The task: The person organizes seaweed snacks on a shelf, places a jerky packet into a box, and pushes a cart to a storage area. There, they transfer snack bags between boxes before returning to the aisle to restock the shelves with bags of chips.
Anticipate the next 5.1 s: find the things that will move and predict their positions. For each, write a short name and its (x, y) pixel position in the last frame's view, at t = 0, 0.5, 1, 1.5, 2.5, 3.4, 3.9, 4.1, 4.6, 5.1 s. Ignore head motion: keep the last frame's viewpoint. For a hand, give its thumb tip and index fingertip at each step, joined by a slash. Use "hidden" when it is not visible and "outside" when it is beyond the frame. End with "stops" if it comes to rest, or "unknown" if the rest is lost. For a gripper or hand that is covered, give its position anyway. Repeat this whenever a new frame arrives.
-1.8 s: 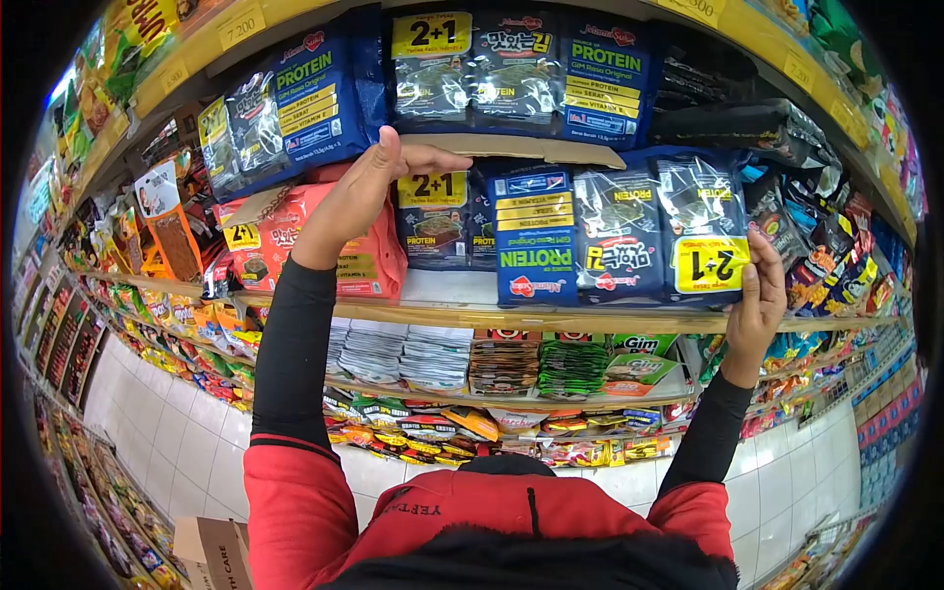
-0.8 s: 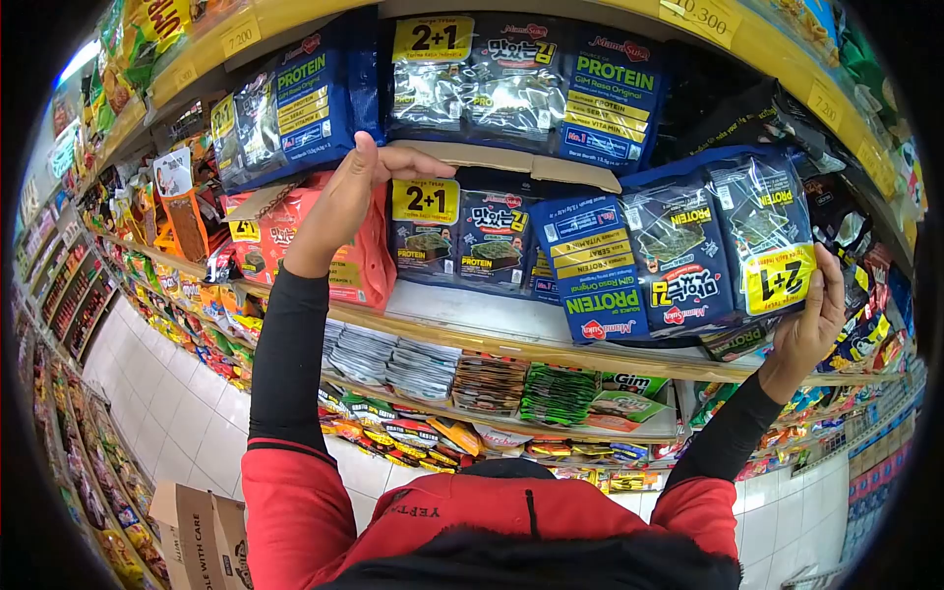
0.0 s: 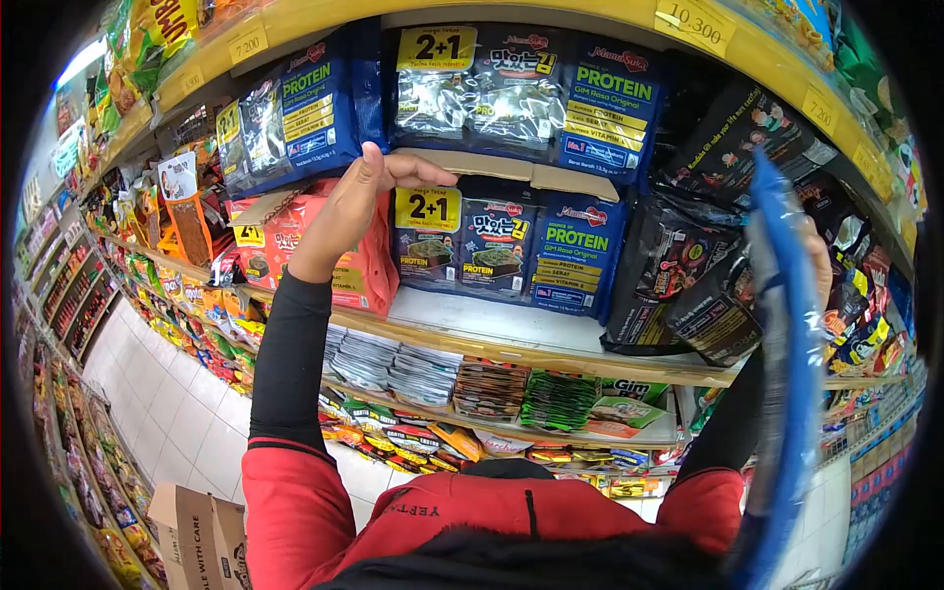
blue 2+1 seaweed multipack: (785, 361) (611, 401) (556, 405) (556, 379) (507, 254) stops
black Rumput Laut seaweed pack: (715, 302) (715, 302) (715, 302) (715, 302) (715, 302) (702, 302) (680, 300) (683, 294) (683, 294) (668, 310)
left hand: (366, 142)/(445, 180) (447, 200)/(456, 194) (452, 221)/(459, 189) (398, 167)/(452, 184) (373, 142)/(447, 172) (381, 149)/(452, 182) (383, 147)/(455, 183) (380, 150)/(449, 181) (383, 148)/(452, 183) (393, 146)/(450, 185)
right hand: (791, 240)/(785, 232) (616, 243)/(609, 242) (542, 315)/(529, 291) (553, 333)/(531, 257) (499, 336)/(450, 289) (711, 274)/(741, 252) (700, 243)/(715, 260) (696, 263)/(726, 250) (624, 341)/(654, 280) (665, 252)/(703, 202)

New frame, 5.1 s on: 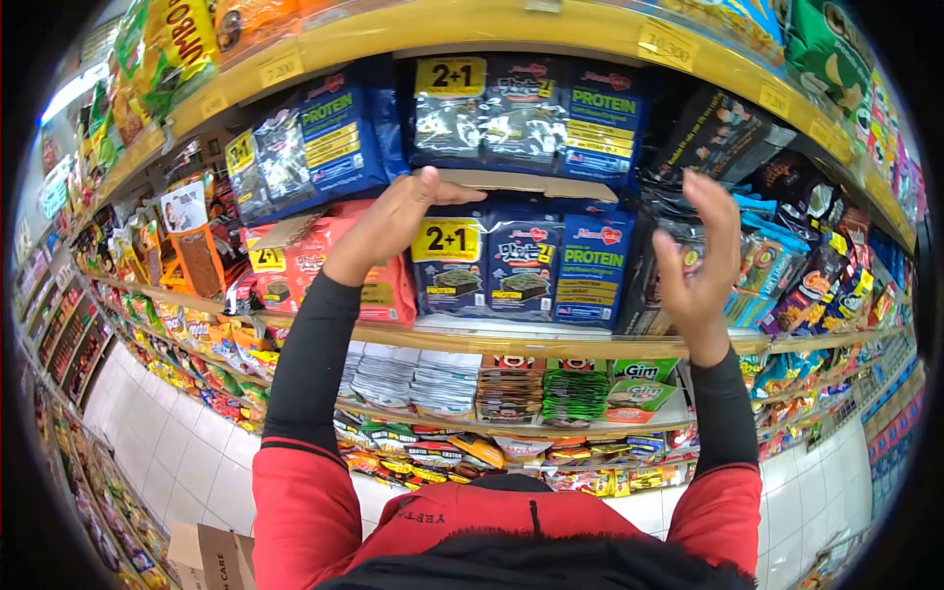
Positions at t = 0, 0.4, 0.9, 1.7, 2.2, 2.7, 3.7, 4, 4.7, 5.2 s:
blue 2+1 seaweed multipack: (295, 152) (298, 154) (300, 147) (530, 288) (516, 277) (513, 266) (530, 274) (533, 278) (518, 274) (518, 274)
black Rumput Laut seaweed pack: (671, 273) (671, 273) (671, 273) (671, 273) (671, 273) (671, 273) (671, 273) (711, 281) (700, 263) (704, 275)
left hand: (436, 162)/(475, 196) (460, 201)/(467, 200) (449, 230)/(460, 207) (410, 142)/(467, 182) (435, 262)/(465, 228) (449, 240)/(479, 188) (506, 267)/(504, 208) (487, 250)/(442, 196) (706, 307)/(710, 257) (708, 292)/(737, 263)
right hand: (663, 229)/(687, 186) (348, 132)/(386, 98) (318, 122)/(339, 123) (611, 336)/(635, 307) (527, 311)/(521, 268) (482, 316)/(463, 275) (603, 353)/(595, 334) (717, 276)/(735, 243) (686, 259)/(702, 221) (764, 179)/(779, 153)

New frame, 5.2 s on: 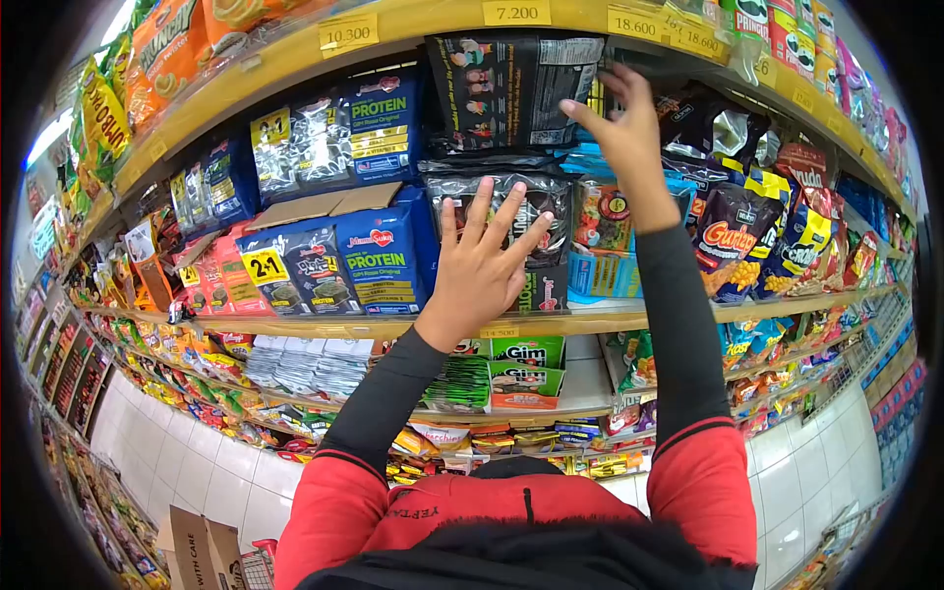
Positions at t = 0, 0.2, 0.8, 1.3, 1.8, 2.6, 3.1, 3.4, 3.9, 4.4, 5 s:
bunch of black seaweed packs: (516, 91) (494, 105) (645, 222) (571, 403) (568, 359) (618, 339) (614, 327) (614, 323) (615, 296) (641, 110) (577, 120)
black Rumput Laut seaweed pack: (501, 239) (497, 237) (488, 238) (488, 238) (488, 238) (488, 238) (488, 238) (488, 238) (488, 238) (488, 256) (496, 238)
light blue seaweed packs: (612, 236) (612, 236) (612, 236) (612, 236) (612, 232) (621, 236) (628, 246) stops
left hand: (518, 258)/(546, 218) (532, 271)/(538, 216) (498, 292)/(510, 231) (531, 404)/(549, 365) (536, 356)/(550, 326) (580, 343)/(582, 311) (583, 338)/(584, 307) (576, 347)/(593, 294) (571, 287)/(577, 260) (581, 335)/(597, 308) (557, 280)/(557, 219)
right hand: (566, 109)/(604, 74) (550, 136)/(559, 89) (696, 260)/(703, 259) (636, 233)/(623, 158) (620, 250)/(599, 202) (601, 195)/(573, 152) (611, 201)/(568, 154) (608, 197)/(571, 168) (640, 398)/(625, 355) (697, 150)/(677, 95) (614, 137)/(587, 106)

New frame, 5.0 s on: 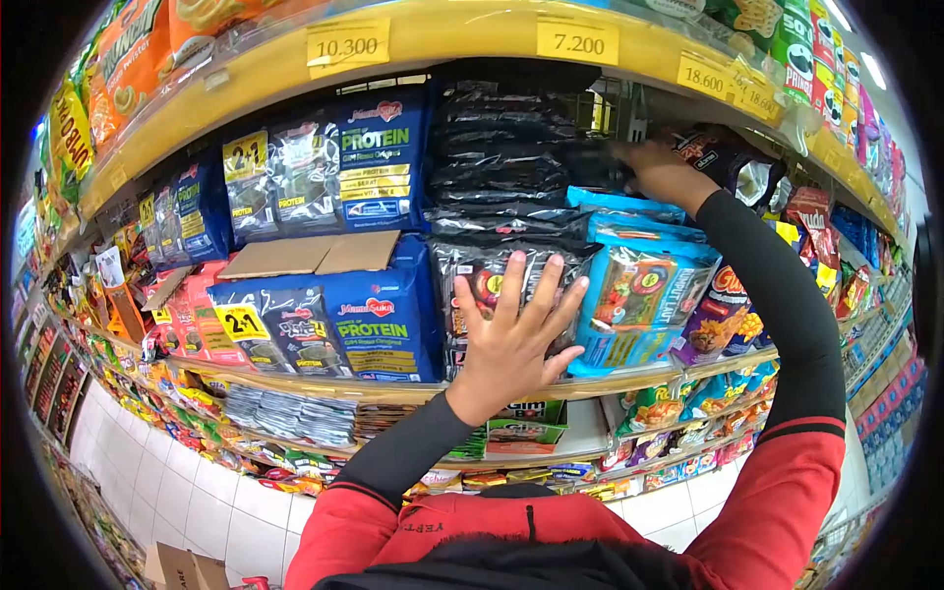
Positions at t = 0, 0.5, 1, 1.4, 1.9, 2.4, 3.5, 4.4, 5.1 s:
blue 2+1 seaweed multipack: (174, 218) (174, 218) (174, 218) (174, 218) (172, 224) (166, 230) (288, 188) (275, 190) (275, 190)
bunch of black seaweed packs: (593, 159) (620, 176) (620, 176) hidden hidden hidden hidden hidden hidden
left hand: (576, 352)/(583, 290) (541, 360)/(564, 303) (393, 417)/(367, 356) (160, 401)/(137, 359) (140, 240)/(148, 237) (140, 268)/(139, 231) (219, 228)/(197, 187) unknown
right hand: (633, 181)/(606, 146) (642, 217)/(618, 163) (601, 316)/(586, 266) (356, 332)/(293, 288) (181, 247)/(203, 202) (196, 263)/(204, 199) (382, 175)/(441, 103) (316, 535)/(286, 493) (239, 589)/(224, 571)

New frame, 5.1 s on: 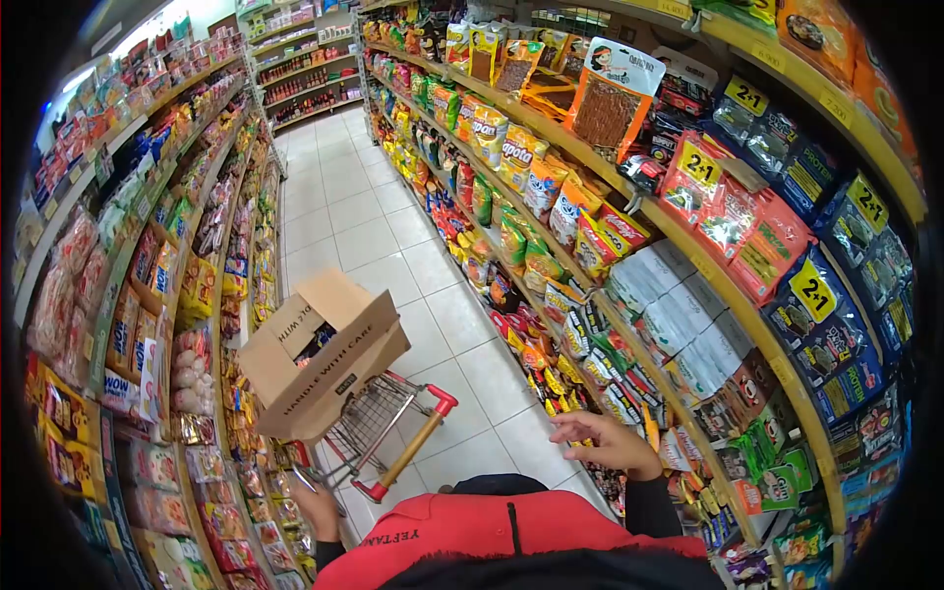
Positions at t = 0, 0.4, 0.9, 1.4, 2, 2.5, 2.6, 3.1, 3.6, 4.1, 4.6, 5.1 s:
bunch of small red and black seaweed packs: hidden hidden (689, 93) (689, 93) (689, 81) (689, 66) (693, 72) (672, 137) (659, 155) stops
left hand: (312, 484)/(307, 477) (294, 426)/(291, 416) (283, 310)/(272, 300) (570, 187)/(585, 166) (632, 174)/(649, 152) (637, 147)/(648, 137) (638, 146)/(649, 135) (614, 140)/(609, 136) (616, 147)/(613, 137) (610, 148)/(608, 139) (574, 129)/(571, 123) (483, 124)/(480, 123)
right hand: (565, 457)/(553, 422) (573, 290)/(585, 260) (639, 159)/(637, 141) (669, 133)/(670, 122) (681, 95)/(694, 76) (674, 50)/(683, 52) (683, 64)/(682, 61) (642, 145)/(631, 125) (641, 164)/(630, 146) (639, 163)/(635, 144) (703, 132)/(699, 105) (753, 150)/(742, 112)

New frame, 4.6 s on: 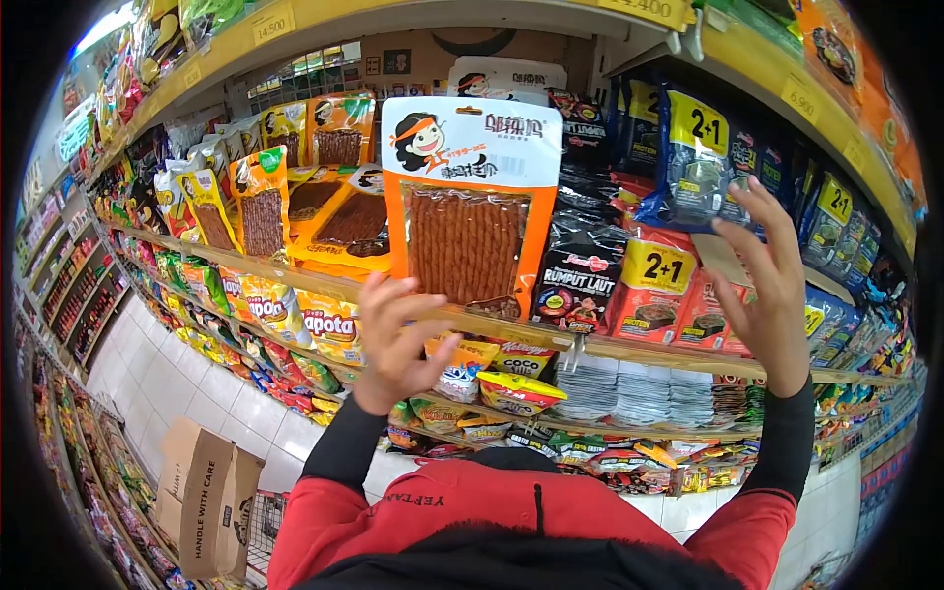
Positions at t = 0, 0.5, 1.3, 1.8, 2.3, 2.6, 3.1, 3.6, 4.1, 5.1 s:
shopping cart with red and wooden handle: (265, 538) (265, 538) (265, 538) (253, 544) (202, 487) (199, 459) (167, 427) (167, 427) (172, 432) (171, 440)
open cardboard box marked Handle With Care: (208, 497) (208, 497) (208, 497) (193, 498) (165, 440) (165, 409) (150, 383) stops
left hand: (450, 333)/(442, 328) (299, 421)/(293, 422) outside outside/(220, 588) (165, 525)/(155, 506) (134, 482)/(130, 463) (117, 443)/(114, 430) (114, 432)/(114, 424) (114, 431)/(114, 425) (116, 442)/(113, 431)
right hand: (727, 270)/(727, 231) (708, 197)/(689, 150) (747, 362)/(760, 319) (282, 519)/(278, 500) (247, 462)/(242, 449) (225, 443)/(222, 431) (230, 426)/(237, 417) (277, 578)/(292, 582) outside (271, 537)/(282, 535)

